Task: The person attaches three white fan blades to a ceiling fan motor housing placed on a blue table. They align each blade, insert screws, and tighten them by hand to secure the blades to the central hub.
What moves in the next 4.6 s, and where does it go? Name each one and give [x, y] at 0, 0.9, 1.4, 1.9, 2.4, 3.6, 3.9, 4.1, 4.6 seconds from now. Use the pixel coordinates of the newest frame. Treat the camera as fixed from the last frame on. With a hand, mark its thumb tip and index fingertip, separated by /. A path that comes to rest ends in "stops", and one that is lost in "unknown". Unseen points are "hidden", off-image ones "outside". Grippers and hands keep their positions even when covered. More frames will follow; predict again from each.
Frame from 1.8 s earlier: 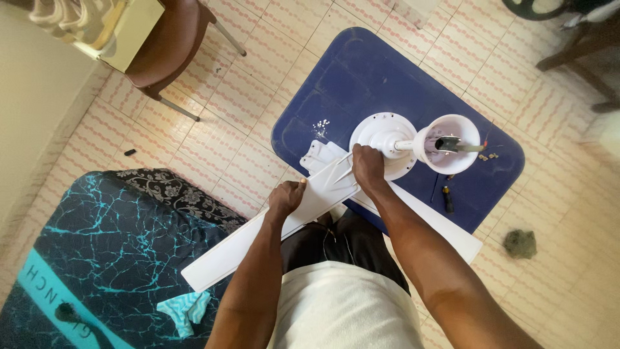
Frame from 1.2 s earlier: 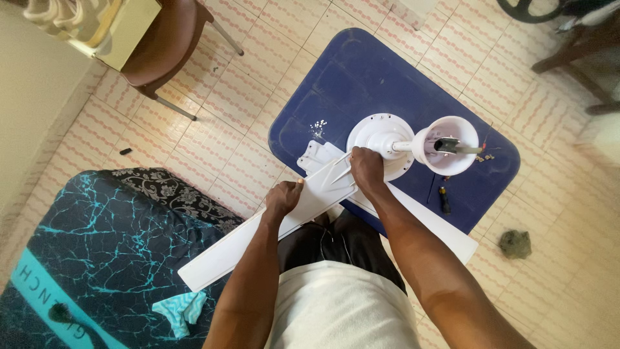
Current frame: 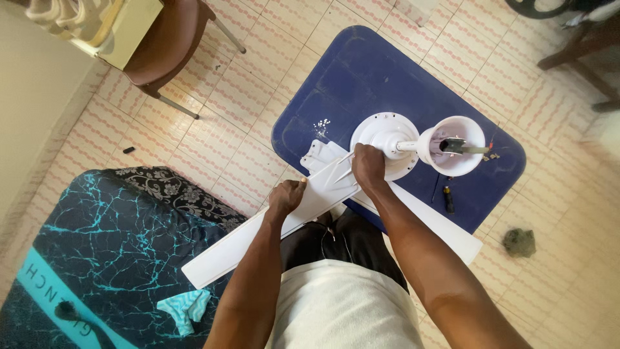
right hand: [355, 154]/[358, 155] [355, 155]/[355, 156] [352, 156]/[359, 158] [353, 156]/[359, 157] [353, 157]/[359, 154] [357, 157]/[359, 159] [357, 156]/[357, 158] [358, 154]/[358, 157] [387, 163]/[408, 156]

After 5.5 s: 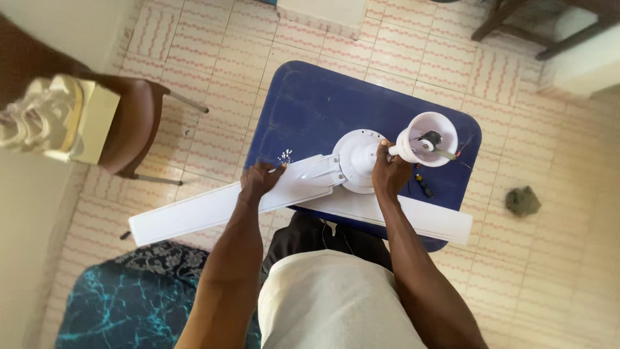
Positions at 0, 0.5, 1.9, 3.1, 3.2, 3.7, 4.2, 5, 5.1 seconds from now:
white ceiling fan motor with downrod and canopy: [389, 151] [381, 154] [370, 156] [368, 155] stops
white fan blade: [235, 201] [243, 148] [240, 148] stops
left hand: [285, 165]/[276, 165] [289, 135]/[279, 133] [334, 152]/[325, 152] [326, 148]/[326, 149] [327, 147]/[328, 147] [307, 168]/[307, 165] [279, 183]/[264, 174] stops
right hand: [382, 142]/[384, 147] [371, 142]/[380, 148] [359, 157]/[361, 160] [356, 156]/[359, 157] [357, 155]/[360, 152] [391, 192]/[405, 192] [426, 221]/[450, 225] [444, 220]/[458, 229] [441, 212]/[466, 212]

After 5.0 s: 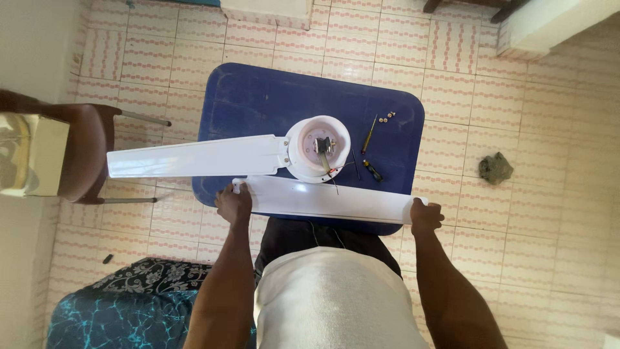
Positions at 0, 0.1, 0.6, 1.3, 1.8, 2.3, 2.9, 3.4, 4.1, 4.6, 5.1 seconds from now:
white ceiling fan motor with downrod and canopy: [318, 149] [318, 149] [315, 152] [303, 127] [289, 110] [286, 112] [295, 126] [295, 133] stops
white fan blade: [198, 158] [198, 158] [201, 163] [250, 47] [329, 37] [386, 66] [353, 50] [361, 52] stops
white fan blade: [330, 200] [329, 201] [326, 201] [326, 201] [326, 201] [326, 201] [326, 201] [326, 201] [325, 197] [324, 204] [265, 227]
left hand: [243, 186]/[231, 186] [243, 184]/[231, 185] [261, 170]/[269, 178] [271, 137]/[270, 134] [264, 164]/[262, 158] [281, 153]/[279, 150] [281, 157]/[269, 154] [241, 173]/[225, 172] [216, 176]/[234, 184] [212, 178]/[226, 197] [153, 238]/[164, 244]
right hand: [415, 200]/[431, 206] [409, 193]/[433, 190] [304, 156]/[312, 142] [295, 119]/[305, 118] [286, 107]/[292, 105] [285, 117]/[289, 114] [287, 129]/[290, 125] [354, 155]/[371, 154] [414, 195]/[425, 200] [439, 191]/[436, 202] [376, 192]/[368, 202]

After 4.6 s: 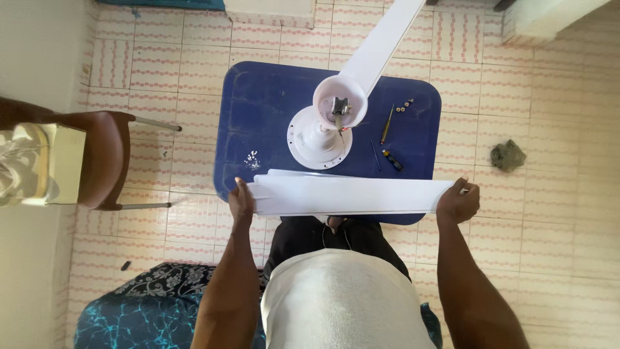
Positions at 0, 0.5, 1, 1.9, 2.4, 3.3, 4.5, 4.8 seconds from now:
white fan blade: [351, 196] [293, 222] [247, 202] [247, 127] [224, 151] [202, 183] [195, 194] [192, 196]
small metal screws: [403, 107] [403, 107] [403, 107] [403, 107] [403, 107] [403, 107] [397, 134] hidden
thin yellow screwdriver: [387, 126] [387, 126] [387, 126] [387, 126] [387, 126] [387, 126] [382, 144] [379, 145]
left hand: [238, 177]/[251, 195] [183, 239]/[193, 245] [165, 282]/[178, 283] [224, 193]/[240, 192] [246, 167]/[252, 162] [231, 182]/[229, 181] [228, 189]/[225, 187] [225, 191]/[224, 190]
right hand: [465, 176]/[461, 188] [402, 181]/[392, 192] [274, 205]/[277, 199] [273, 189]/[277, 162] [317, 168]/[318, 168] [389, 126]/[391, 115] [395, 137]/[397, 134] [394, 146]/[399, 138]

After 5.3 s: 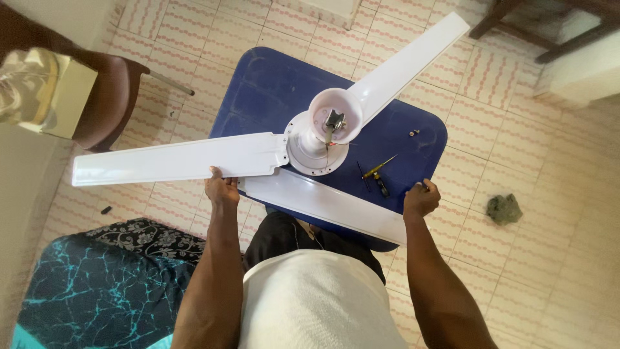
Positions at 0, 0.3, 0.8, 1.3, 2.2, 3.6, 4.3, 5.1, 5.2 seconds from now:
white fan blade: [181, 161] [184, 160] [187, 157] [180, 135] [190, 98] [184, 107] [184, 111] stops
left hand: [213, 167]/[212, 165] [214, 167]/[213, 163] [217, 163]/[214, 160] [219, 146]/[219, 143] [229, 121]/[234, 128] [224, 129]/[229, 128] [223, 132]/[229, 131] stops
right hand: [419, 183]/[424, 180] [414, 188]/[417, 189] [402, 186]/[403, 189] [341, 191]/[342, 193] [288, 159]/[293, 159] [283, 148]/[285, 146] stops

